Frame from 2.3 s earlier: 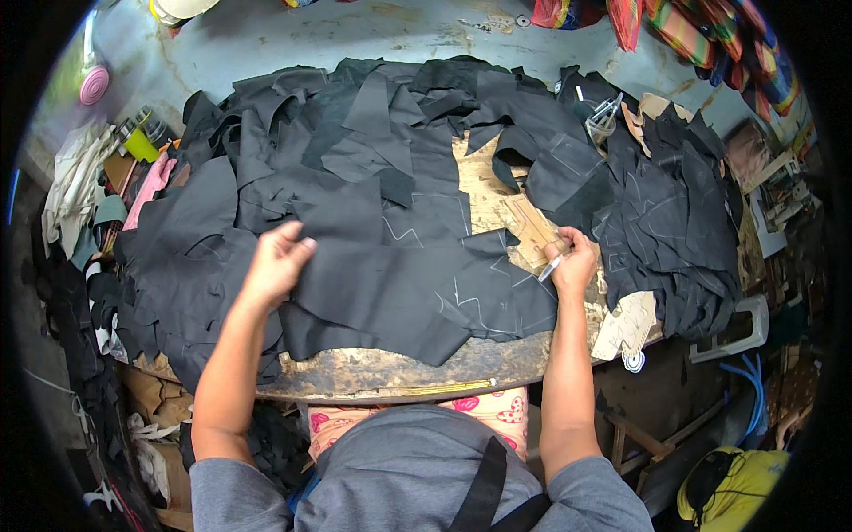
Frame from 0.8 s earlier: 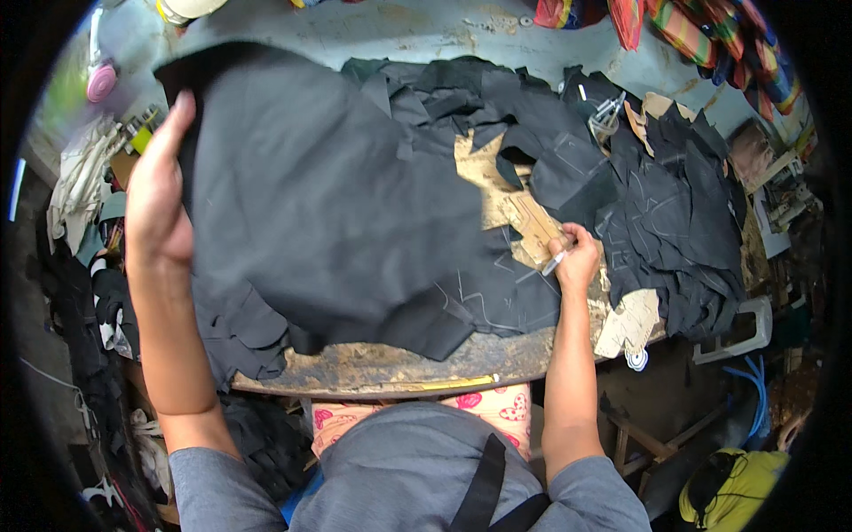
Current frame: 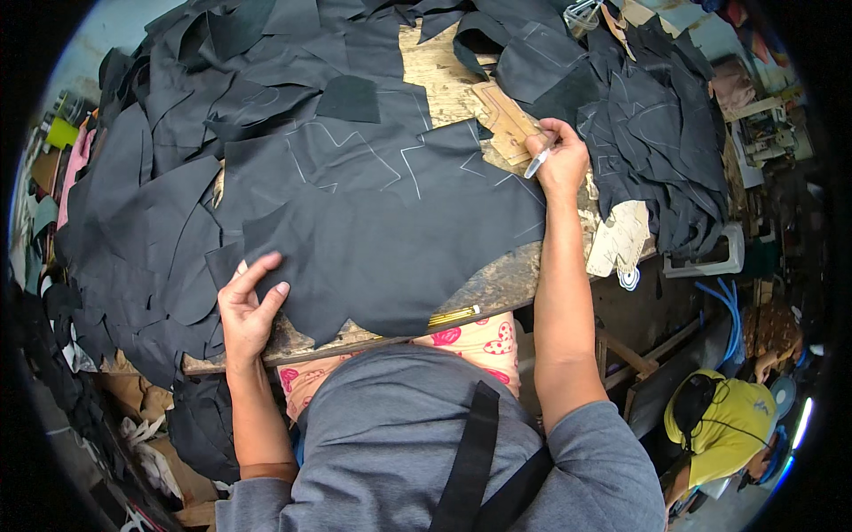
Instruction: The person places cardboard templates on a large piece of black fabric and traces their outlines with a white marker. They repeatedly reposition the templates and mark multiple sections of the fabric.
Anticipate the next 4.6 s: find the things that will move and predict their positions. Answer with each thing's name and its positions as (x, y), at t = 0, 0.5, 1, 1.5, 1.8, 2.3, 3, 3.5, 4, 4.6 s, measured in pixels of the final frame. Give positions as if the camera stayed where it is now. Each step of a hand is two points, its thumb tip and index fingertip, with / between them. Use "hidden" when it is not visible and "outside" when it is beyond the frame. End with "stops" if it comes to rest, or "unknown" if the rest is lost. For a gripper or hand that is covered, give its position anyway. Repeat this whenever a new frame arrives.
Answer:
white marker pen: (538, 161) (539, 169) (530, 177) (526, 172) (530, 167) (540, 149) (542, 152) (533, 161) stops
large black fabric piece with jagged edge: (393, 259) (123, 257) (144, 241) stops
black fabric piece with white circle logo: hidden hidden (249, 18) outside hidden (409, 233) (408, 234) (375, 248) (363, 258) (348, 244)
left hand: (282, 287)/(266, 242) (78, 240)/(65, 220) (262, 28)/(201, 31) unknown

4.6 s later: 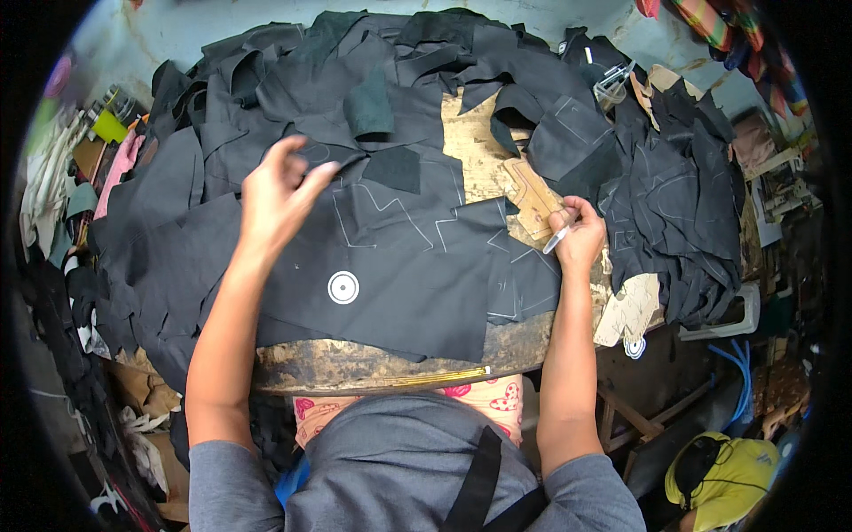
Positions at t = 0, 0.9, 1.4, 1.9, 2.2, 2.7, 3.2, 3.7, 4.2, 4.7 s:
white marker pen: (556, 238) (552, 238) (552, 239) (552, 237) (543, 284) (493, 346) (500, 396) (436, 366) (446, 346) (469, 339)
black fabric piece with white circle logo: (379, 295) (379, 295) (379, 295) (379, 295) (379, 295) (373, 287) (373, 388) (343, 365) (188, 278) (201, 322)
left hand: (328, 174)/(298, 141) (194, 113)/(221, 110) (345, 118)/(304, 122) (332, 105)/(294, 100) (285, 224)/(263, 203) (249, 260)/(238, 260) (235, 390)/(229, 393) (276, 343)/(244, 290) (101, 265)/(91, 264) (93, 274)/(90, 247)
right hand: (553, 217)/(565, 202) (551, 218)/(564, 203) (551, 217)/(563, 202) (556, 215)/(571, 199) (523, 237)/(543, 237) (469, 299)/(487, 300) (460, 398)/(470, 372) (401, 358)/(426, 333) (422, 323)/(437, 308) (447, 306)/(450, 295)

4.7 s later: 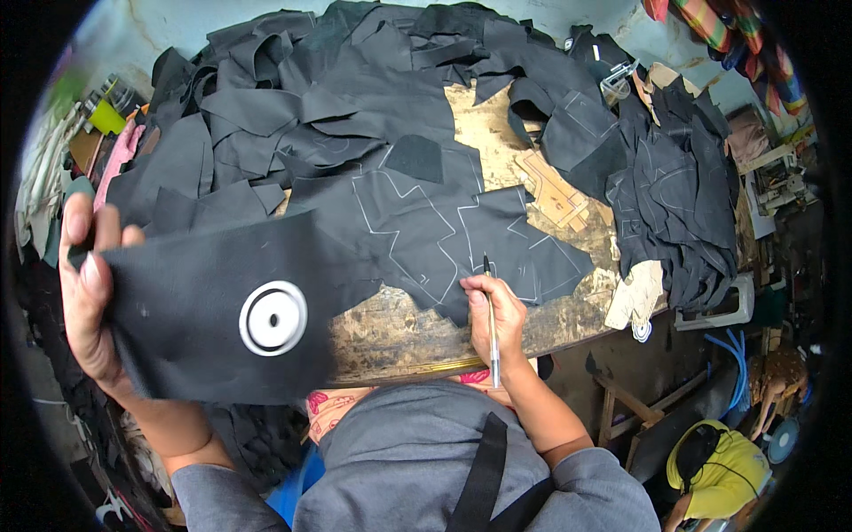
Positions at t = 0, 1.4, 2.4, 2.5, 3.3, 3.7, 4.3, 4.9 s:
white marker pen: (491, 323) (521, 74) (563, 220) (567, 225) (509, 288) (608, 272) (281, 84) (342, 42)
long curved black fabric piece: (386, 100) (370, 95) (340, 165) (342, 168) (399, 285) (476, 275) (207, 243) (207, 243)
black fabric piece with small traced marks: hidden hidden hidden hidden hidden hidden (262, 69) (287, 61)
left hand: (102, 261)/(96, 231) (315, 79)/(283, 79) (166, 205)/(180, 157) (164, 222)/(174, 172) (313, 316)/(294, 280) (323, 314)/(311, 316) (355, 371)/(341, 331) (132, 236)/(115, 227)
right hand: (469, 291)/(471, 281) (509, 49)/(529, 33) (460, 179)/(481, 124) (470, 184)/(493, 131) (485, 262)/(493, 249) (554, 229)/(558, 218) (286, 96)/(290, 90) (313, 45)/(314, 21)

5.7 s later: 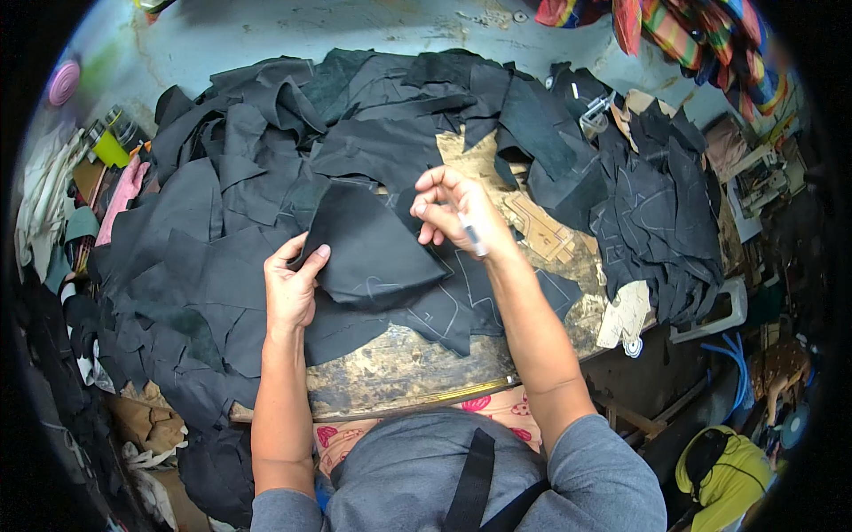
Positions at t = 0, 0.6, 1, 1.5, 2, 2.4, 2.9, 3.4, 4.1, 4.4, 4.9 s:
white marker pen: (469, 229) (446, 240) (476, 214) (465, 269) (458, 256) (336, 295) (295, 284) (467, 344) (572, 261) (590, 299) (556, 267)
brown cardboard template: (539, 229) (539, 229) (539, 229) (539, 229) (539, 229) (539, 229) (539, 229) (539, 229) (543, 223) (571, 237) (553, 212)
long curved black fabric piece: (213, 286) (213, 286) (213, 286) (213, 286) (213, 286) (213, 286) (212, 290) (337, 318) (456, 316) (469, 324) (463, 311)
black fabric piece with small traced marks: (373, 253) (348, 266) (345, 249) (382, 276) (121, 214) (133, 259) stops
small black fabric scrap: hidden (416, 223) (452, 194) (454, 185) stops
left hand: (324, 249)/(321, 234) (292, 251)/(295, 236) (287, 250)/(314, 237) (344, 274)/(341, 251) (121, 247)/(116, 240) (248, 331)/(203, 278) (201, 282)/(175, 270) (254, 320)/(223, 280) (352, 367)/(337, 350) (392, 372)/(376, 367) (376, 332)/(368, 304)
right hand: (416, 209)/(418, 189) (435, 237)/(444, 208) (457, 193)/(481, 171) (428, 275)/(420, 249) (419, 220)/(417, 209) (306, 275)/(305, 260) (285, 274)/(281, 253) (436, 330)/(432, 307) (559, 246)/(574, 224) (569, 267)/(579, 256) (551, 238)/(559, 232)

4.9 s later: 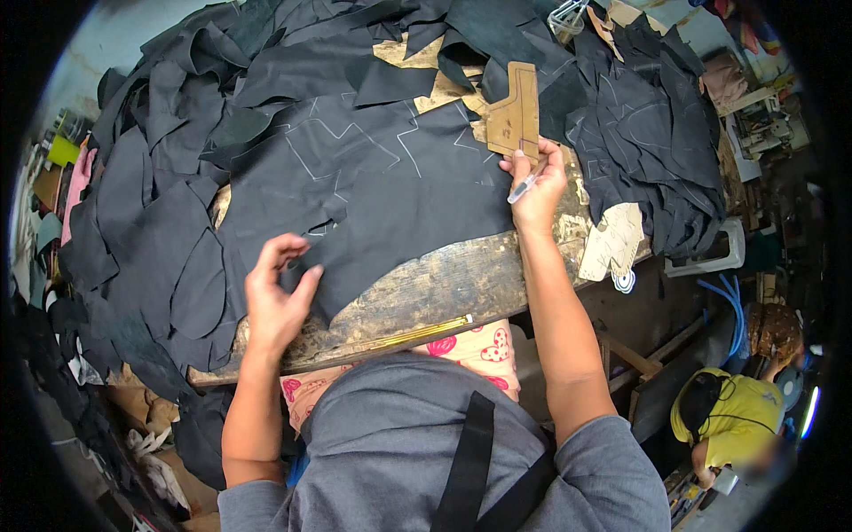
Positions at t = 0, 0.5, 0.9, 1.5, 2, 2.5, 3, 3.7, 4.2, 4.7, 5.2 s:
white marker pen: (527, 184) (568, 264) (569, 255) (565, 252) (561, 258) (554, 255) (555, 257) (559, 260) (570, 255) (566, 255) (564, 261)
brown cardboard template: (515, 116) (547, 179) stops
large black fabric piece with jagged edge: hidden hidden (163, 257) (259, 247) (290, 244) (294, 250) (399, 253) stops
long curved black fabric piece: (399, 239) (345, 284) (278, 320) stops
left hand: (314, 272)/(300, 242) (256, 321)/(220, 276) (172, 275)/(155, 260) (311, 290)/(294, 267) (218, 250)/(197, 236) (240, 249)/(216, 233) (249, 189)/(220, 170) (160, 197)/(155, 176) (123, 394)/(124, 387) (171, 256)/(141, 229) (175, 236)/(148, 216)
right hand: (518, 149)/(529, 143) (551, 221)/(568, 212) (550, 216)/(561, 205) (548, 213)/(561, 202) (547, 214)/(558, 203) (542, 212)/(552, 203) (544, 213)/(548, 202) (545, 215)/(555, 204) stops

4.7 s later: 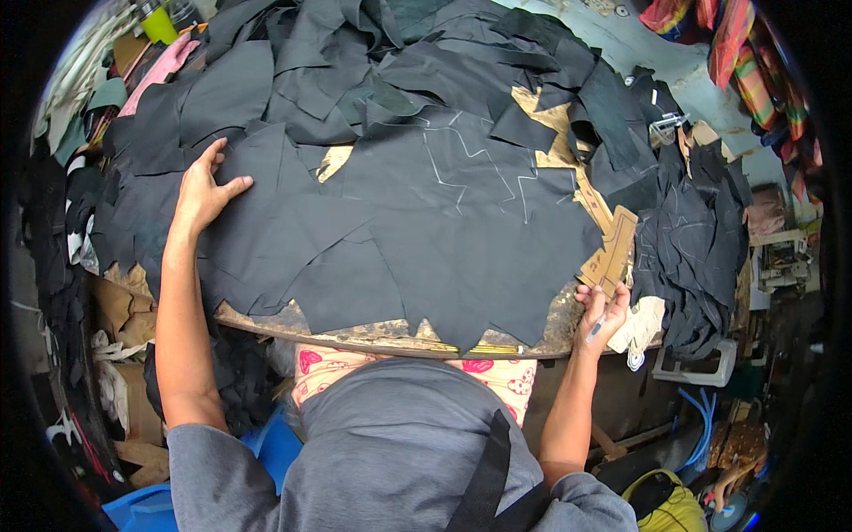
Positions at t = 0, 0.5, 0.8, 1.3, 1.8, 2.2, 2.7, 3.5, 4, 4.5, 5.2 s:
large black fabric piece with jagged edge: (486, 273) (486, 273) (499, 277) (444, 297) (445, 311) (117, 135) hidden hidden hidden hidden hidden
angular black fabric piece: hidden hidden (265, 204) (265, 204) (265, 204) (265, 204) (259, 179) (464, 287) (464, 287) (473, 292) (431, 278)
left hand: (243, 183)/(221, 141) (270, 166)/(249, 133) (439, 267)/(428, 242) (379, 308)/(370, 273) (407, 331)/(395, 325) (97, 114)/(102, 124) (235, 200)/(220, 198) (287, 291)/(292, 211) (281, 246)/(273, 208) (476, 376)/(483, 335) (370, 204)/(356, 196)

